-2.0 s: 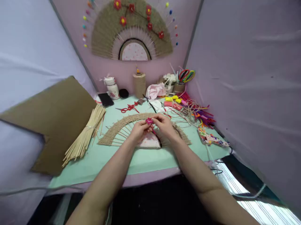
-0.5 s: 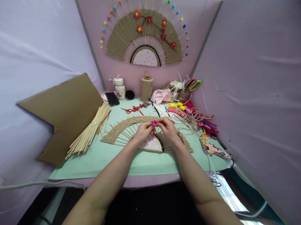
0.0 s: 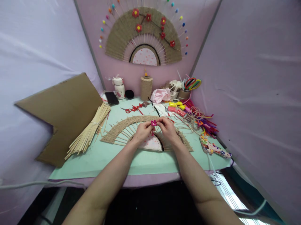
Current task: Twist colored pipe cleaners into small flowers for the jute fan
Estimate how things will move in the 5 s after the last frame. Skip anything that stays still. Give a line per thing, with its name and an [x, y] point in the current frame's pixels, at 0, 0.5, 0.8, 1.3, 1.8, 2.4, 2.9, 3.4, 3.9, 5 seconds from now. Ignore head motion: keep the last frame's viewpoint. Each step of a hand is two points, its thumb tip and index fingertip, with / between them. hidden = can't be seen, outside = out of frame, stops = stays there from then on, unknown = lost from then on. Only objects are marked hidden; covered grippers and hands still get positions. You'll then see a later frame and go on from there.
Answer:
left hand: [155, 124]/[154, 130] [152, 125]/[154, 128] [152, 128]/[156, 131] [152, 127]/[154, 129] [151, 124]/[154, 120] [152, 124]/[153, 123] [152, 123]/[152, 123] [154, 124]/[156, 123] [153, 122]/[154, 122] [153, 126]/[155, 125]

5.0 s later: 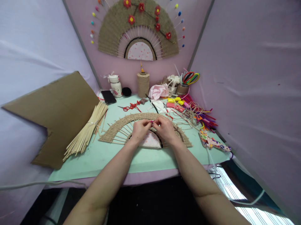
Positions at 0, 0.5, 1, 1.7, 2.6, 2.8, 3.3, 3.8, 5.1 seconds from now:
right hand: [154, 123]/[155, 125] [155, 120]/[155, 123] [158, 116]/[155, 118] [153, 120]/[154, 121] [155, 121]/[152, 120] [155, 121]/[153, 120] [154, 122]/[152, 122] [156, 121]/[155, 118] [155, 121]/[156, 120]

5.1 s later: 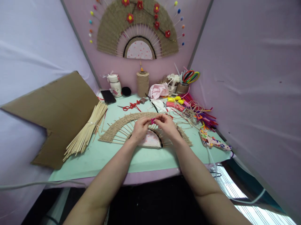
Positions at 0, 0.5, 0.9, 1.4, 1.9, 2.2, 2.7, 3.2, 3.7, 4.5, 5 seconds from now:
magenta pipe cleaner flower: [152, 121] [151, 118] [146, 115] [150, 117] [152, 118] [151, 118] [152, 118] [152, 119] [155, 121] [154, 123] [151, 124]
left hand: [150, 122]/[154, 121] [153, 119]/[154, 120] [149, 117]/[148, 115] [152, 120]/[152, 119] [154, 121]/[154, 120] [152, 119]/[152, 118] [152, 120]/[153, 118] [151, 122]/[152, 123] [153, 123]/[154, 123] [154, 122]/[152, 122] [150, 123]/[151, 123]
right hand: [155, 121]/[156, 120] [158, 116]/[156, 116] [154, 118]/[154, 120] [154, 120]/[152, 119] [155, 119]/[153, 120] [160, 114]/[159, 116] [155, 118]/[156, 120] [155, 119]/[156, 122] [157, 117]/[156, 119] [156, 121]/[156, 122] [154, 123]/[154, 125]

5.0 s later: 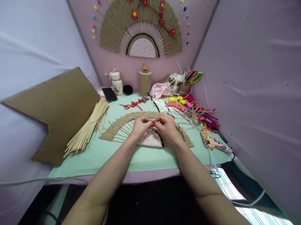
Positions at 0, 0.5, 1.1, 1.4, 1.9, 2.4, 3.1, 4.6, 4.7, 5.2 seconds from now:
magenta pipe cleaner flower: [153, 123] [154, 123] [154, 121] [154, 122] [154, 122] [152, 117] [151, 122] [152, 118] [152, 117] [152, 119]
left hand: [152, 123]/[152, 123] [153, 121]/[153, 122] [154, 121]/[152, 116] [154, 122]/[152, 115] [154, 121]/[151, 117] [150, 119]/[150, 114] [155, 130]/[159, 122] [152, 120]/[154, 119] stops
right hand: [156, 122]/[156, 124] [156, 120]/[154, 120] [155, 121]/[156, 124] [156, 122]/[157, 126] [158, 118]/[158, 122] [156, 120]/[154, 120] [154, 123]/[150, 123] [156, 120]/[152, 118] [156, 121]/[152, 119] [155, 120]/[155, 120]

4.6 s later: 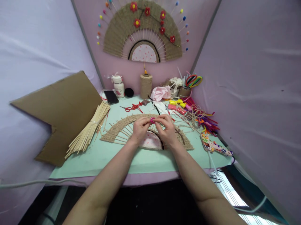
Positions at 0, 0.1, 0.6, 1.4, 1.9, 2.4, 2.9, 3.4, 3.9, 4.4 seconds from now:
magenta pipe cleaner flower: [152, 121] [152, 119] [153, 122] [150, 118] [146, 116] [148, 115] [145, 116] [148, 118] [145, 103] [142, 105]
left hand: [152, 122]/[155, 122] [152, 122]/[155, 121] [152, 122]/[156, 122] [151, 120]/[152, 122] [150, 118]/[151, 117] [151, 119]/[151, 115] [149, 119]/[146, 113] [151, 119]/[147, 113] [144, 118]/[140, 114] [147, 119]/[145, 117]
right hand: [156, 123]/[153, 121] [157, 123]/[153, 121] [156, 123]/[155, 122] [158, 122]/[156, 116] [153, 122]/[153, 119] [155, 121]/[154, 123] [153, 122]/[152, 123] [154, 122]/[153, 123] [154, 109]/[153, 109] [148, 108]/[147, 108]

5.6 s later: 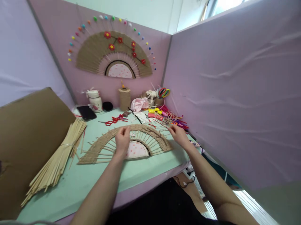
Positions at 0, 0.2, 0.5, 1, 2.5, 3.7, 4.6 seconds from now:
yellow pipe cleaner: hidden hidden hidden hidden [181, 104] [121, 113] [172, 110]
left hand: [128, 127]/[129, 131] [129, 128]/[129, 128] [130, 129]/[129, 128] [130, 129]/[130, 129] [135, 128]/[134, 128] [134, 127]/[131, 129] [137, 129]/[135, 131]
right hand: [169, 128]/[169, 131] [190, 125]/[188, 126] [186, 118]/[185, 118] [183, 119]/[184, 120] [191, 111]/[187, 113] [140, 130]/[141, 133] [185, 118]/[184, 119]

